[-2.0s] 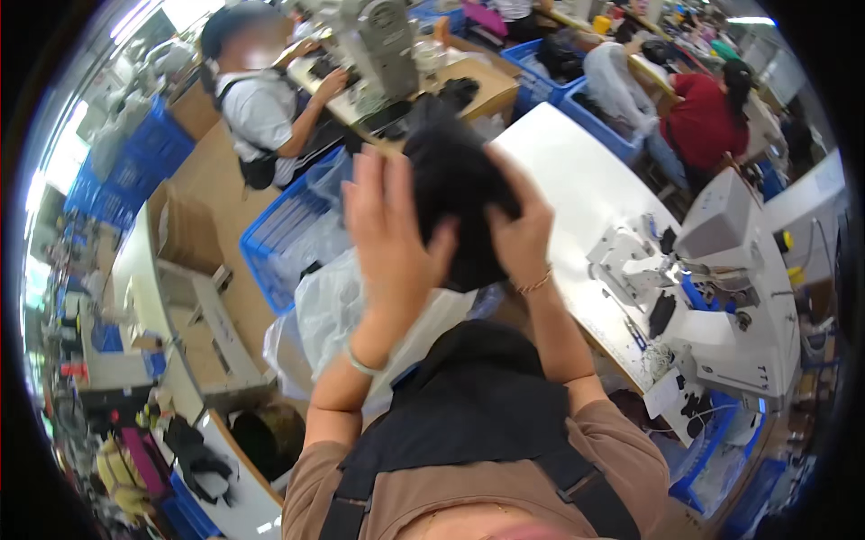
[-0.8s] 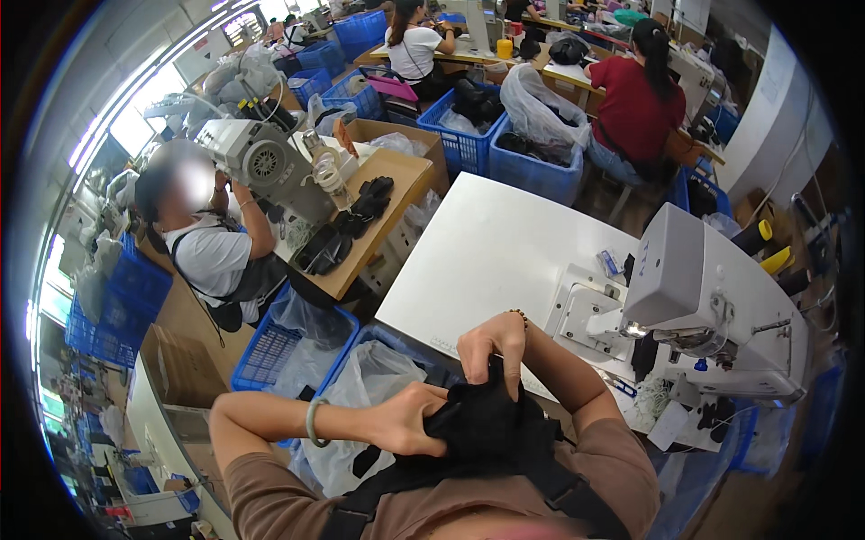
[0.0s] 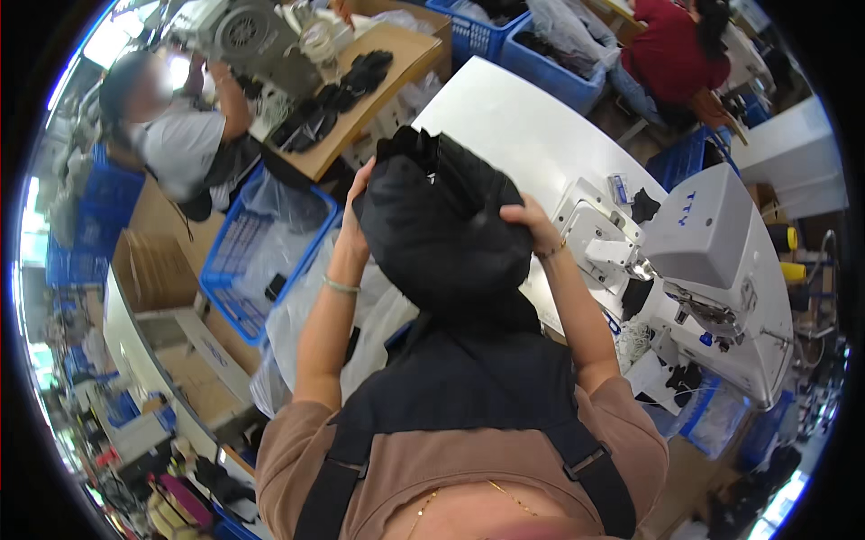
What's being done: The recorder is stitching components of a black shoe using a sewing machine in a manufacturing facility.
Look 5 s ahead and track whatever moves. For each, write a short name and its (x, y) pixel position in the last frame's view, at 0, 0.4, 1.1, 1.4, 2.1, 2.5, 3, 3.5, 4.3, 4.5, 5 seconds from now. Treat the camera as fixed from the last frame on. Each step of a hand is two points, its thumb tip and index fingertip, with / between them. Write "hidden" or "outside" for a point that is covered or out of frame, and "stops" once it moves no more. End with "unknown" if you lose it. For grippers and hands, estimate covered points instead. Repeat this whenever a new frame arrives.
stack of black shoe uppers: (443, 223) (448, 207) (461, 176) (481, 177) (530, 155) stops
stack of black shoe uppers: hidden hidden hidden hidden hidden hidden hidden hidden (354, 370) (343, 370) (315, 380)
large translucent white plastic bag: (338, 331) (338, 331) (338, 331) (338, 331) (329, 337) (319, 347) (345, 361) (331, 339) (324, 331) (315, 336) (282, 384)
left hand: (368, 164)/(406, 167) (371, 204)/(396, 195) (404, 190)/(424, 176) (473, 246)/(479, 260) (305, 333)/(308, 329) (283, 326)/(299, 322) (360, 391)/(354, 389) (398, 304)/(398, 301) (371, 318)/(374, 321) (348, 331)/(356, 332) (310, 399)/(324, 363)
right hand: (502, 214)/(483, 199) (488, 181)/(473, 175) (530, 126)/(536, 121) (431, 210)/(436, 183) (446, 214)/(437, 208) (421, 377)/(428, 377) (382, 334)/(384, 331) (398, 304)/(401, 301) (394, 342)/(395, 340) (386, 333)/(389, 329) (370, 347)/(348, 337)

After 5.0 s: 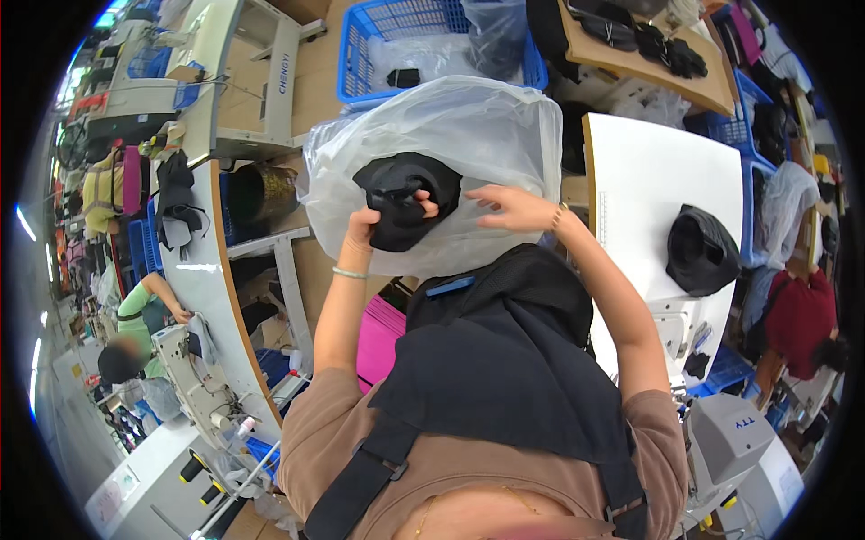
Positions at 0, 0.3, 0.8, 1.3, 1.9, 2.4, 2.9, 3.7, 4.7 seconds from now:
stack of black shoe uppers: (407, 198) (450, 192) (600, 117) (610, 169) (594, 293) (599, 297) (598, 209) (726, 259) (708, 237)
large translucent white plastic bag: (439, 169) (439, 169) (439, 169) (439, 169) (439, 169) (439, 169) (439, 169) (439, 169) (460, 174)
left hand: (388, 212)/(428, 192) (367, 142)/(449, 117) (621, 266)/(640, 169) (578, 137)/(640, 48) (522, 299)/(570, 268) (590, 354)/(597, 353) (534, 134)/(575, 120) (668, 267)/(698, 251) (488, 237)/(496, 213)
right hand: (482, 225)/(467, 193) (500, 265)/(537, 161) (645, 160)/(682, 114) (662, 196)/(710, 155) (631, 334)/(657, 311) (652, 293)/(619, 229) (689, 256)/(674, 218) (733, 307)/(737, 287) (736, 305)/(739, 310)

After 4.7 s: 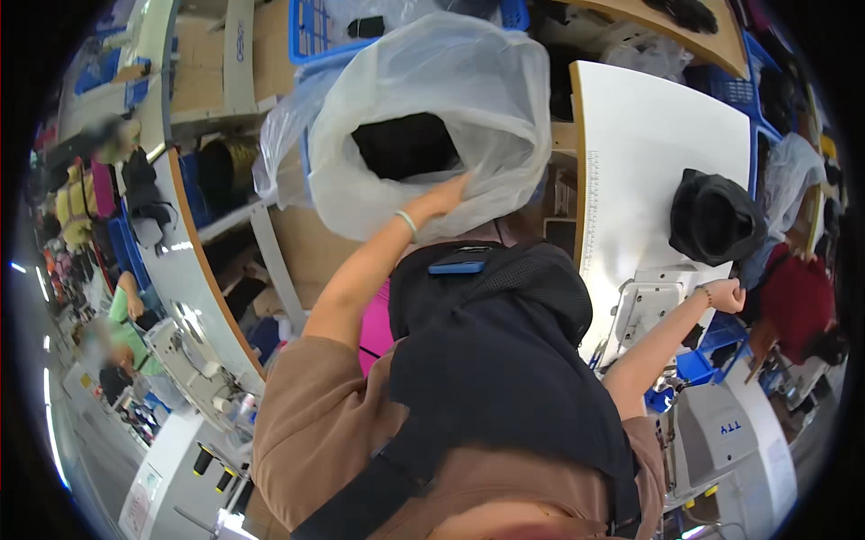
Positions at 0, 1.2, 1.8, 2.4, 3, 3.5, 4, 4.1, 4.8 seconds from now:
stack of black shoe uppers: hidden hidden (407, 158) (397, 162) (401, 145) (400, 177) (441, 164) (449, 153) (549, 317)
large translucent white plastic bag: (426, 135) (403, 134) (412, 139) (412, 139) (412, 139) (406, 157) (409, 116) stops
left hand: (466, 196)/(474, 168) (385, 97)/(382, 93) (409, 116)/(406, 108) (363, 127)/(357, 122) (355, 145)/(357, 142) (339, 159)/(369, 144) (412, 148)/(537, 55) (447, 140)/(612, 40) (456, 234)/(583, 232)
right hand: (735, 284)/(738, 289) (428, 148)/(418, 129) (424, 165)/(420, 156) (419, 158)/(416, 141) (425, 130)/(431, 116) (439, 171)/(436, 156) (485, 202)/(604, 148) (570, 179)/(673, 141) (627, 322)/(646, 300)

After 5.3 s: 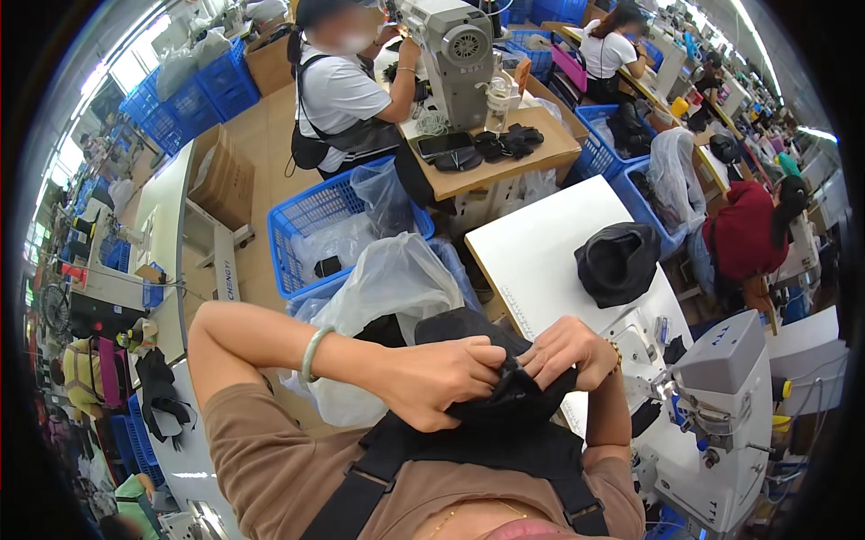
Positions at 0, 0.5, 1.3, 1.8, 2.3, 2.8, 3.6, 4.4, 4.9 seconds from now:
stack of black shoe uppers: (493, 371) (493, 344) (499, 297) (504, 240) (529, 270) (673, 229) (619, 258) (637, 258) (631, 257)
large translucent white plastic bag: (378, 310) (378, 310) (378, 310) (378, 310) (378, 310) (378, 310) (378, 310) (396, 316) (358, 310)
left hand: (450, 416)/(465, 398) (434, 300)/(458, 296) (447, 289)/(463, 289) (508, 289)/(506, 273) (503, 306)/(538, 304) (631, 258)/(642, 247) (593, 280)/(581, 273) (488, 338)/(489, 347) (355, 293)/(351, 294)
right hand: (562, 386)/(539, 386) (555, 382)/(536, 330) (537, 341)/(527, 302) (588, 285)/(580, 279) (589, 272)/(573, 263) (679, 233)/(705, 226) (608, 264)/(621, 247) (629, 255)/(638, 238) (611, 262)/(629, 244)

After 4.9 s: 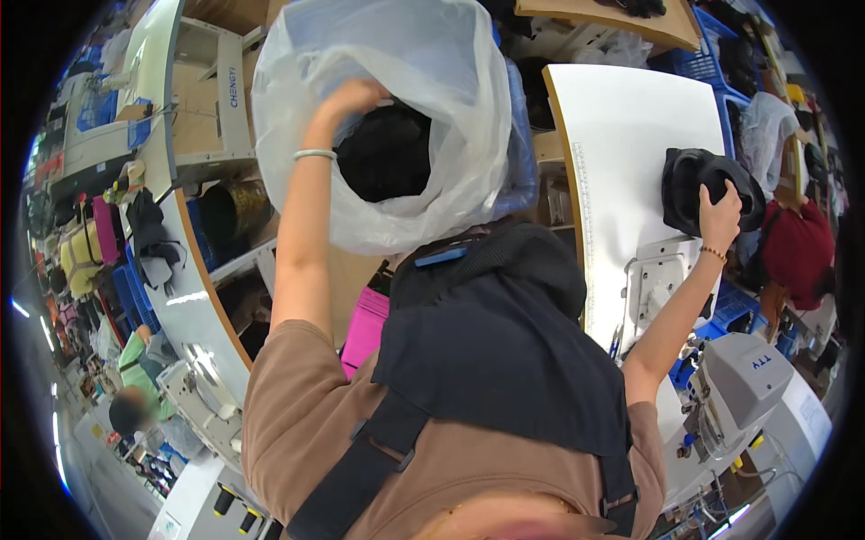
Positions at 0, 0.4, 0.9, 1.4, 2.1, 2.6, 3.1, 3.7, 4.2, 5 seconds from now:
black shoe upper: hidden (400, 161) (382, 174) (603, 86) (600, 291) (659, 230) (765, 245) (730, 198) (737, 201) (737, 201)
bunch of black shoe uppers: hidden hidden hidden hidden hidden hidden hidden hidden (400, 169) (360, 176)
left hand: (383, 100)/(378, 99) (397, 158)/(382, 140) (372, 146)/(377, 141) (585, 211)/(590, 144) (547, 234)/(578, 244) (606, 78)/(643, 31) (688, 260)/(726, 236) (349, 174)/(343, 174) (416, 175)/(402, 146) (336, 201)/(330, 176)
right hand: (701, 187)/(726, 183) (644, 223)/(656, 207) (429, 233)/(438, 171) (615, 154)/(655, 116) (636, 288)/(623, 285) (700, 257)/(677, 215) (749, 254)/(750, 226) (746, 223)/(743, 209) (750, 254)/(751, 259) (436, 219)/(437, 187)

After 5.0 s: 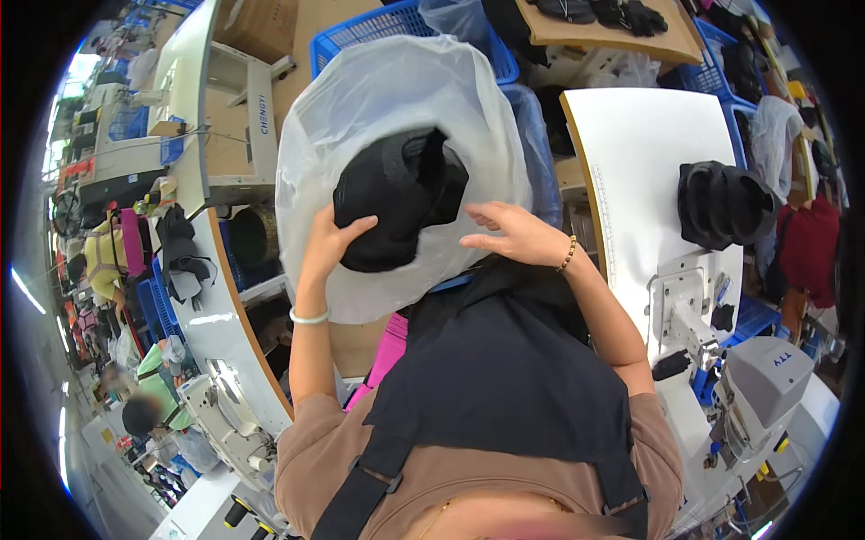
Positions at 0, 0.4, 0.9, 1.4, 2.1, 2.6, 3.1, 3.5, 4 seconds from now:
bunch of black shoe uppers: (395, 198) (461, 203) (513, 168) (563, 144) (568, 146) (518, 158) (539, 166) (512, 159) (570, 164)
left hand: (372, 221)/(366, 198) (379, 258)/(463, 189) (574, 214)/(567, 184) (502, 120)/(551, 119) (505, 171)/(537, 125) (489, 117)/(544, 121) (502, 135)/(537, 130) (512, 150)/(517, 144) (455, 129)/(504, 153)
right hand: (468, 238)/(468, 209) (498, 283)/(502, 161) (587, 180)/(587, 151) (575, 217)/(589, 159) (625, 115)/(621, 99) (555, 150)/(557, 120) (570, 136)/(567, 123) (524, 171)/(556, 115) (593, 147)/(603, 119)

